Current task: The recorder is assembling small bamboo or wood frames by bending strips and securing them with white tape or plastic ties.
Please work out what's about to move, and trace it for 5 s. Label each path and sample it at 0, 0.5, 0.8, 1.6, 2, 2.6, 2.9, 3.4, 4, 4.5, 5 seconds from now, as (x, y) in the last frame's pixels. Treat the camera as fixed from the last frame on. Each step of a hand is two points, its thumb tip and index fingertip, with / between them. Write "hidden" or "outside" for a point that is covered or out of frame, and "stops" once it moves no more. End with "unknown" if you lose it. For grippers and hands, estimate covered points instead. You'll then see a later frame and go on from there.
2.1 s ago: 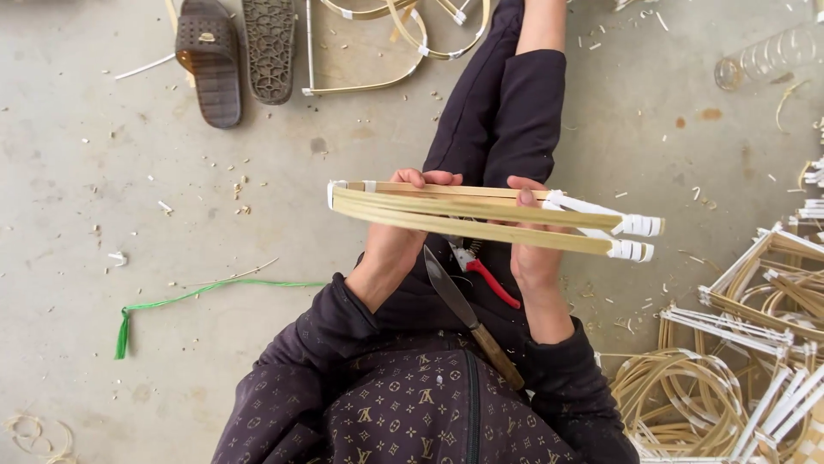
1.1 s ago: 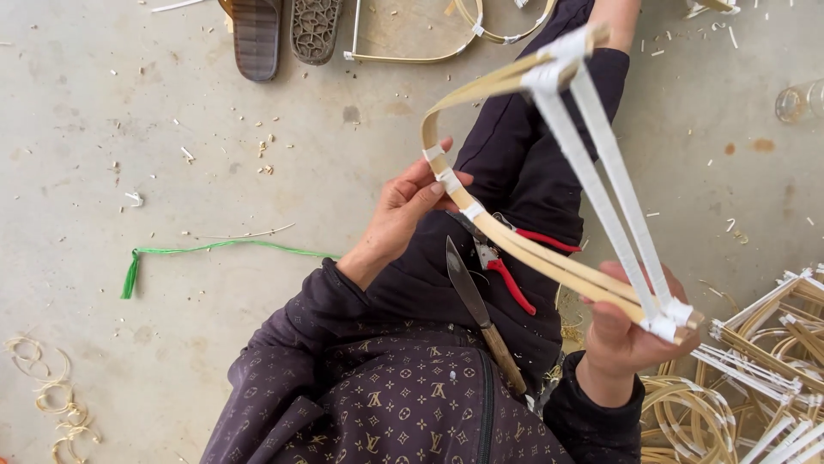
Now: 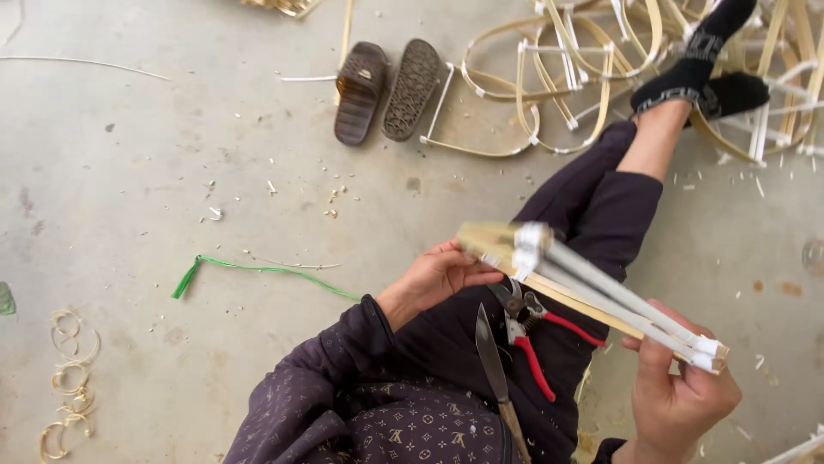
D-shaped bamboo frame with white-wrapped crossbars: (592, 294) (530, 254) (511, 224) (570, 324) (551, 333) (554, 328) (527, 283) (504, 273) (515, 324) (498, 322) (460, 338)
knife with wooden handle: (501, 393) (501, 393) (490, 336) (482, 326) (483, 325) (472, 330) (498, 390) (522, 387) (505, 394) (561, 372) (521, 383)
left hand: (472, 254)/(490, 240) (435, 264)/(451, 253) (421, 254)/(434, 245) (453, 285)/(467, 288) (452, 295)/(465, 297) (452, 297)/(466, 298) (443, 300)/(456, 300) (457, 311)/(469, 312) (458, 299)/(469, 304) (435, 309)/(445, 314) (471, 278)/(486, 267)
right hand: (650, 321)/(656, 309) (516, 317)/(524, 292) (481, 340)/(493, 299) (472, 315)/(471, 285) (470, 314)/(467, 292) (466, 320)/(464, 293) (470, 327)/(476, 289) (498, 309)/(492, 292) (469, 324)/(478, 290) (540, 294)/(543, 275) (482, 319)/(492, 280)

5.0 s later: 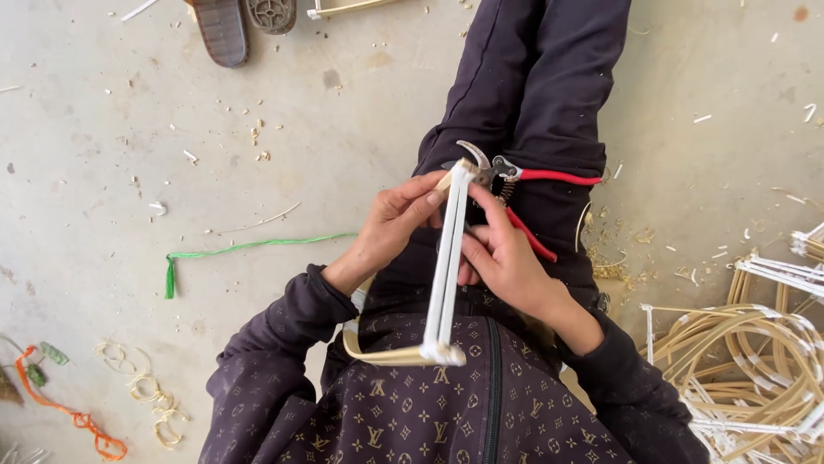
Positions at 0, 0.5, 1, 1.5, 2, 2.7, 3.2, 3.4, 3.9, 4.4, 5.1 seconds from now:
D-shaped bamboo frame with white-wrapped crossbars: (445, 264) (420, 262) (432, 296) (457, 312) (444, 317) (449, 328) (470, 137) (510, 206) (502, 278) (492, 308) (469, 305)
red-handled pruning shears: (511, 189) (514, 198) (560, 191) (519, 238) (522, 250) (523, 230) (604, 170) (595, 151) (581, 192) (554, 216) (536, 234)
left hand: (436, 197)/(454, 175) (424, 195)/(441, 183) (446, 213)/(468, 198) (472, 229)/(492, 220) (473, 235)/(496, 222) (469, 236)/(490, 225) (381, 162)/(379, 99) (423, 285)/(450, 221) (507, 186)/(532, 165) (495, 211)/(521, 195) (484, 218)/(509, 199)
right hand: (460, 238)/(463, 189) (512, 229)/(532, 164) (550, 212)/(565, 170) (539, 238)/(539, 202) (532, 272)/(526, 212) (524, 230)/(527, 213) (540, 204)/(553, 169) (533, 175)/(539, 169) (532, 205)/(538, 186) (587, 212)/(601, 182) (537, 252)/(542, 191)

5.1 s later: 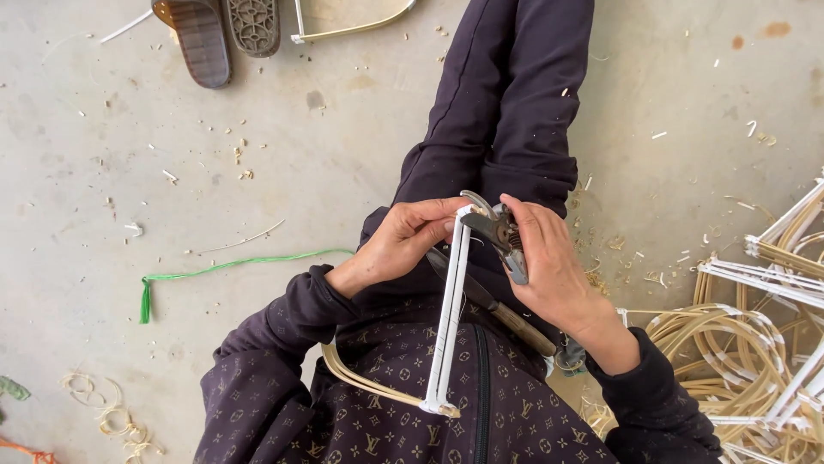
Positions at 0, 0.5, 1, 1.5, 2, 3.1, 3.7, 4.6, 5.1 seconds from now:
D-shaped bamboo frame with white-wrapped crossbars: (447, 309) (448, 300) (398, 260) (439, 269) (433, 270) (473, 314) (475, 321) (475, 331) (467, 329)
red-handled pruning shears: (505, 236) (497, 226) (516, 188) (560, 214) (557, 252) (478, 207) stops
left hand: (455, 224)/(477, 205) (448, 221)/(467, 201) (427, 187)/(447, 164) (435, 181)/(456, 159) (439, 184)/(453, 148) (475, 214)/(488, 195) (481, 226)/(501, 215) (487, 237)/(505, 222) (476, 240)/(496, 226)
right hand: (508, 253)/(507, 195) (498, 222)/(499, 197) (512, 192)/(523, 168) (534, 214)/(539, 192) (534, 268)/(527, 236) (505, 220)/(509, 208) (506, 232)/(519, 231) (496, 230)/(513, 229) (492, 245)/(511, 242)

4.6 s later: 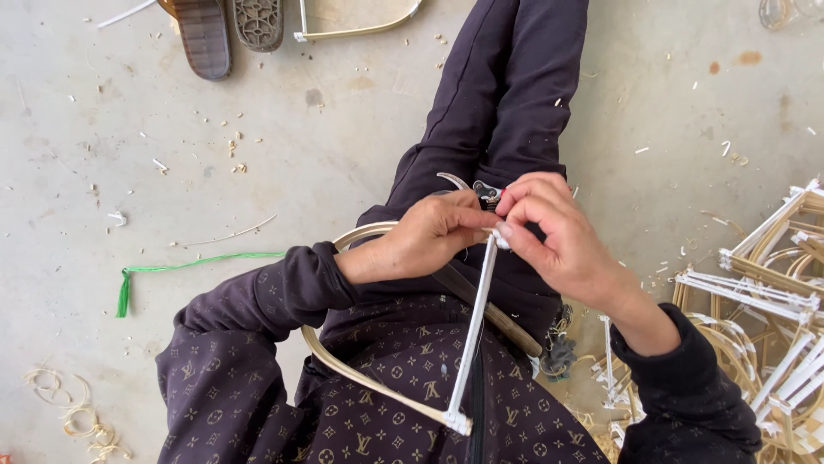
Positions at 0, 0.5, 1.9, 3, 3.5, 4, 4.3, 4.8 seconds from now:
D-shaped bamboo frame with white-wrapped crossbars: (472, 329) (465, 327) (449, 340) (419, 342) (373, 295) (398, 357) (419, 366) (444, 310)
left hand: (487, 237)/(506, 223) (477, 240)/(497, 227) (476, 250)/(495, 250) (467, 241)/(491, 226) (456, 225)/(479, 207) (486, 279)/(502, 271) (495, 293)/(520, 294) (460, 221)/(481, 200)
right hand: (500, 229)/(516, 230) (494, 245)/(513, 243) (512, 251)/(491, 232) (542, 245)/(533, 237) (560, 237)/(556, 232) (531, 213)/(520, 214) (489, 260)/(481, 264) (483, 222)/(501, 192)

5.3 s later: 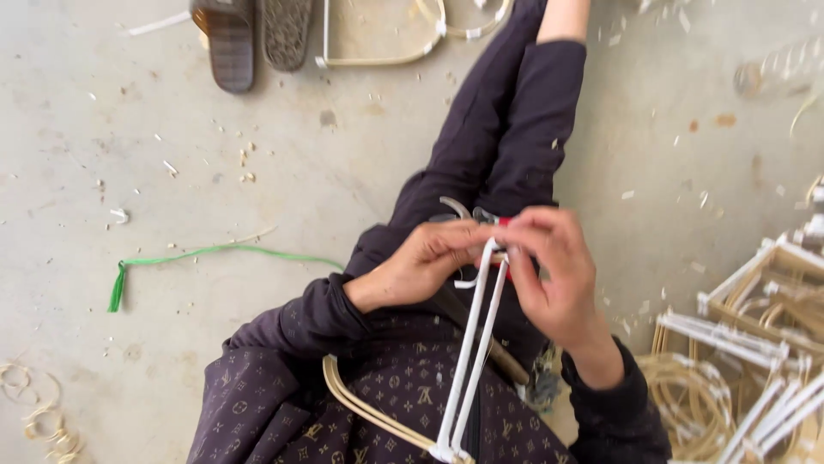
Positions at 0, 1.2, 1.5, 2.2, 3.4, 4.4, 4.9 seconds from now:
D-shaped bamboo frame with white-wrapped crossbars: (470, 348) (480, 335) (468, 328) (442, 313) (460, 349) (408, 313) (384, 312)
left hand: (481, 252)/(508, 232) (479, 261)/(503, 249) (473, 247)/(498, 231) (475, 232)/(504, 216) (477, 256)/(499, 247) (473, 259)/(497, 240) (461, 264)/(485, 236)
right hand: (513, 244)/(507, 231) (507, 279)/(498, 257) (509, 254)/(495, 231) (503, 223)/(494, 196) (508, 253)/(493, 233) (504, 257)/(496, 242) (490, 270)/(507, 268)

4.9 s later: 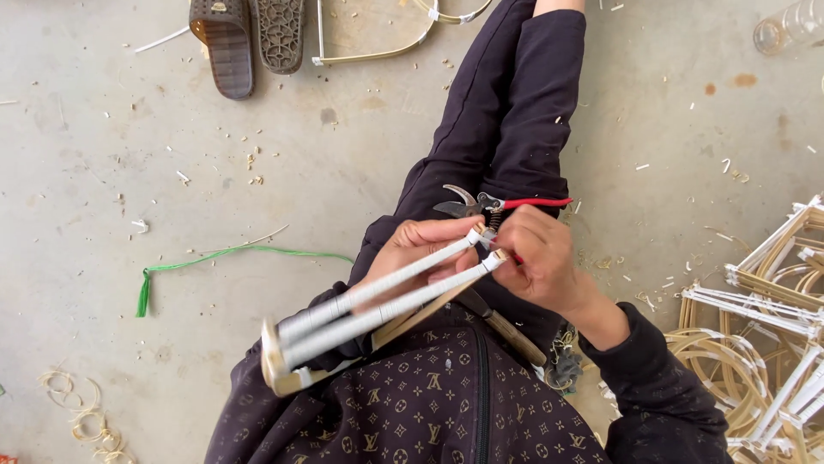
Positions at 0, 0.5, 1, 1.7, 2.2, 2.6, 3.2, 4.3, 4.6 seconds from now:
D-shaped bamboo frame with white-wrapped crossbars: (384, 299) (397, 300) (400, 314) (467, 299) (458, 306) (431, 318) (381, 314) (267, 218) (292, 200)
left hand: (457, 246)/(480, 216) (460, 255)/(474, 238) (460, 257)/(472, 258) (454, 222)/(468, 214) (452, 229)/(466, 219) (440, 220)/(453, 211) (448, 258)/(475, 272) (378, 189)/(386, 182) (395, 187)/(407, 182)
right hand: (487, 250)/(505, 247) (479, 244)/(486, 227) (482, 263)/(502, 267) (463, 216)/(491, 191) (448, 221)/(479, 198) (471, 243)/(485, 208) (480, 255)/(494, 255) (465, 250)/(470, 223) (455, 226)/(460, 209)

